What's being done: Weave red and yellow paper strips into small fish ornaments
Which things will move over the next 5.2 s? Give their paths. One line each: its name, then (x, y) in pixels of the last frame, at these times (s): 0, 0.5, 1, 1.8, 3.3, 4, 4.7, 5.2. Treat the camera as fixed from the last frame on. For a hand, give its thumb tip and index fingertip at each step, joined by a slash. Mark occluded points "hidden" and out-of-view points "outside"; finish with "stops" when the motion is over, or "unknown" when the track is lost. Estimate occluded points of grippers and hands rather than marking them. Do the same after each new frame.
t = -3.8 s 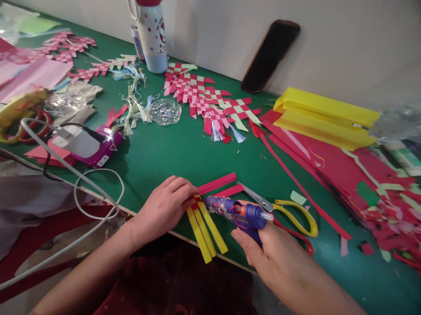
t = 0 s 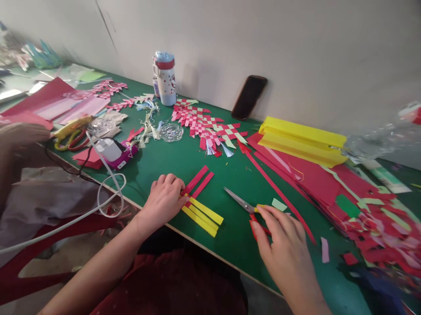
red and yellow woven paper piece: (187, 198) (197, 197) (205, 198) (203, 168) (192, 160) (193, 160) (195, 164) (195, 162)
scissors with red and yellow handles: (255, 213) (257, 214) (257, 214) (255, 214) (225, 195) (230, 196) (229, 201) (230, 200)
left hand: (185, 196)/(182, 192) (194, 195)/(193, 181) (209, 203)/(208, 205) (208, 166)/(206, 169) (201, 161)/(200, 160) (197, 156)/(192, 156) (202, 163)/(202, 159) (201, 162)/(201, 158)
right hand: (253, 222)/(253, 206) (208, 202)/(208, 201) (216, 197)/(217, 209) (266, 227)/(263, 210) (219, 208)/(225, 184) (225, 207)/(229, 186) (225, 213)/(225, 190) (226, 213)/(225, 192)

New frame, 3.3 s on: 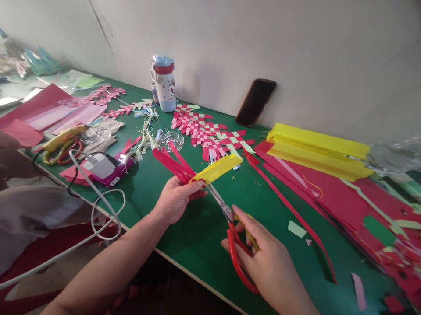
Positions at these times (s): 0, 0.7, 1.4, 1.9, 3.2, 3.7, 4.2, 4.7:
left hand: (204, 181)/(203, 178) (199, 175)/(194, 174) (206, 186)/(205, 179) (204, 185)/(205, 178) (200, 183)/(202, 175) (201, 184)/(200, 175) (203, 185)/(204, 176) (204, 187)/(204, 179)
right hand: (227, 237)/(232, 206) (234, 238)/(237, 208) (234, 245)/(233, 213) (235, 245)/(232, 215) (227, 238)/(231, 215) (224, 240)/(230, 215) (224, 242)/(229, 216) (229, 243)/(231, 217)

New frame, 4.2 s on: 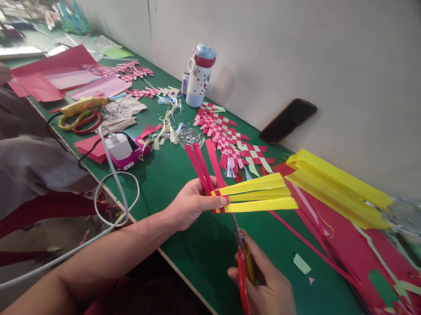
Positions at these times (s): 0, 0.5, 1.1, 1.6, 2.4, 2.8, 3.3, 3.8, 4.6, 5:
red and yellow woven paper piece: (220, 198) (220, 198) (219, 194) (212, 189) (175, 220) (174, 220) (198, 242) (196, 241) (199, 240) (200, 243)
scissors with red and yellow handles: (241, 244) (242, 245) (250, 244) (286, 256) (289, 264) stops
yellow paper strip offcuts: hidden hidden (249, 199) (236, 205) (218, 200) (223, 196) (337, 241) stops
left hand: (232, 202)/(232, 191) (231, 203)/(229, 193) (229, 197)/(226, 189) (222, 187)/(212, 177) (184, 230)/(186, 206) (181, 227)/(183, 205) (206, 257)/(217, 222) (182, 260)/(199, 244) (187, 243)/(198, 239) outside/(210, 258)
right hand: (231, 261)/(237, 234) (235, 264)/(239, 235) (248, 263)/(249, 236) (288, 280)/(291, 260) (225, 202)/(228, 196) (235, 203)/(232, 199) (358, 240)/(364, 230) (253, 283)/(241, 257) (239, 296)/(230, 272) (237, 290)/(226, 267)

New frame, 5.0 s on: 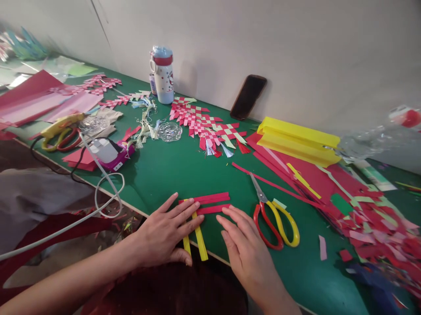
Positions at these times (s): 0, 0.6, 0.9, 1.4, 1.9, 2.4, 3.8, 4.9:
red and yellow woven paper piece: (193, 209) (188, 207) (187, 206) (195, 199) (216, 164) (206, 155) (202, 154) (219, 172)
scissors with red and yellow handles: (265, 204) (265, 204) (265, 204) (265, 204) (265, 204) (281, 208) (264, 217) (266, 220)
left hand: (191, 267)/(204, 217) (183, 207)/(181, 195) (185, 209)/(180, 199) (200, 204)/(197, 179) (220, 161)/(217, 161) (211, 151)/(209, 155) (204, 146)/(203, 150) (231, 175)/(225, 170)
right hand: (227, 231)/(216, 218) (214, 214)/(206, 201) (196, 202)/(189, 192) (203, 195)/(200, 195) (270, 222)/(276, 208) (291, 227)/(291, 218) (259, 228)/(264, 205) (269, 189)/(261, 181)

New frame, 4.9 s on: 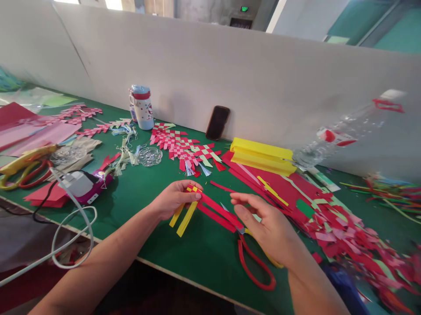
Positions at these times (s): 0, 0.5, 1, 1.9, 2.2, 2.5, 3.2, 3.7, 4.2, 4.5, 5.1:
left hand: (204, 195)/(200, 190) (205, 202)/(203, 191) (203, 199)/(202, 191) (202, 192)/(197, 192) (201, 192)/(199, 190) (200, 198)/(200, 191) (197, 190)/(199, 187) (195, 188)/(197, 186) (192, 183)/(197, 185) (196, 195)/(198, 186) (198, 194)/(198, 186)
right hand: (236, 205)/(231, 198) (206, 200)/(209, 207) (204, 200)/(207, 208) (199, 205)/(210, 212) (202, 202)/(208, 210) (204, 203)/(206, 207) (210, 199)/(207, 201) (218, 195)/(214, 200) (218, 196)/(214, 198) (218, 195)/(214, 198) (221, 194)/(214, 197)

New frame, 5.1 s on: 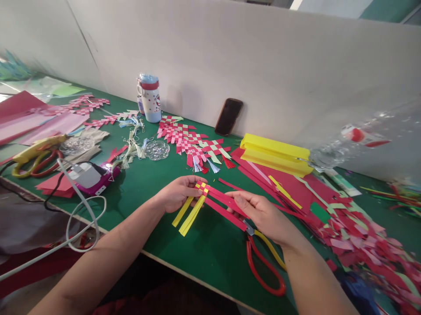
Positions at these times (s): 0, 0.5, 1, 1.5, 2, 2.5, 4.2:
red and yellow woven paper piece: (203, 190) (202, 190) (202, 190) (202, 191) (203, 191) (202, 221) (179, 206)
scissors with red and yellow handles: (253, 234) (253, 234) (253, 234) (253, 234) (253, 234) (253, 234) (262, 234)
left hand: (208, 192)/(206, 184) (207, 189)/(205, 184) (207, 189)/(205, 185) (208, 192)/(203, 189) (210, 195)/(204, 191) (197, 223)/(207, 240) (183, 202)/(179, 200)
right hand: (233, 194)/(224, 196) (231, 196)/(223, 197) (232, 197)/(224, 197) (239, 198)/(227, 201) (226, 209)/(223, 205) (259, 222)/(256, 204) (268, 251)/(272, 231)

